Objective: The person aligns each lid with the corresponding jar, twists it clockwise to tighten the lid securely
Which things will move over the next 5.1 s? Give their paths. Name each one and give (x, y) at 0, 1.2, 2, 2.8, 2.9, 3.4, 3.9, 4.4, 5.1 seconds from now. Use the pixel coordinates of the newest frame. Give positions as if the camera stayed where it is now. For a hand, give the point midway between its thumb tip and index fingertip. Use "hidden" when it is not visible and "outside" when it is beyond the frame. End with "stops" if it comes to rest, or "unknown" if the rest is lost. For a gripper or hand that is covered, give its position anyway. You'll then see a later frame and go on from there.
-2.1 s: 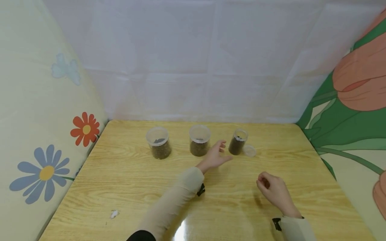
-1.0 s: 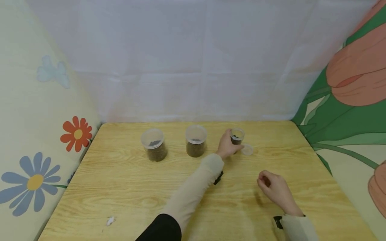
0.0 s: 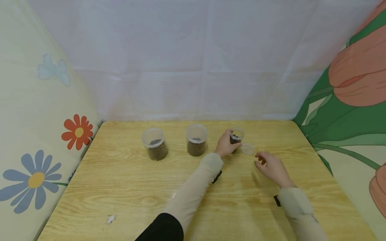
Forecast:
small clear jar of dark beans: (235, 140) (236, 140) (235, 140) (239, 141) (239, 141) (236, 144) (234, 150) (231, 154) (229, 159)
small translucent round lid: (247, 149) (246, 149) (249, 150) (251, 151) (252, 151) (253, 154) (252, 156) (251, 161) (248, 165)
left hand: (240, 137) (240, 137) (240, 137) (243, 139) (243, 140) (242, 142) (240, 149) (238, 152) (236, 158)
right hand: (259, 160) (248, 149) (251, 150) (253, 151) (253, 150) (255, 152) (253, 156) (252, 160) (248, 165)

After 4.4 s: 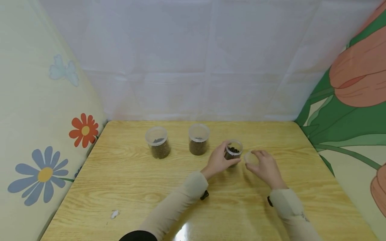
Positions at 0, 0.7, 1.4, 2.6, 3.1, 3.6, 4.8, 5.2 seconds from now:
small clear jar of dark beans: (232, 153) (229, 157) (223, 161) (205, 163) (199, 164) (195, 165) stops
small translucent round lid: (252, 159) (248, 164) (245, 167) (227, 167) (224, 166) stops
left hand: (239, 151) (237, 157) (230, 160) (212, 163) (205, 163) (200, 163) (199, 167) (199, 167)
right hand: (252, 159) (249, 164) (245, 167) (227, 167) (224, 167) (222, 167) stops

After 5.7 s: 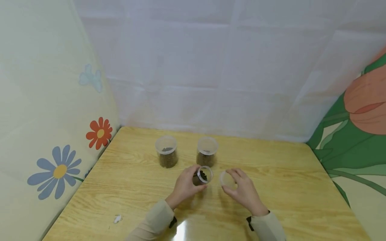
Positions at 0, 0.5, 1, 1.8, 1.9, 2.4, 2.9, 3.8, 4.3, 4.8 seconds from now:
small translucent round lid: (228, 180) (227, 179) (221, 177) (211, 176) (211, 176) (210, 175) (210, 175) (211, 175) stops
right hand: (227, 181) (226, 180) (221, 178) (211, 176) (211, 176) (210, 176) (209, 176) (212, 176) stops

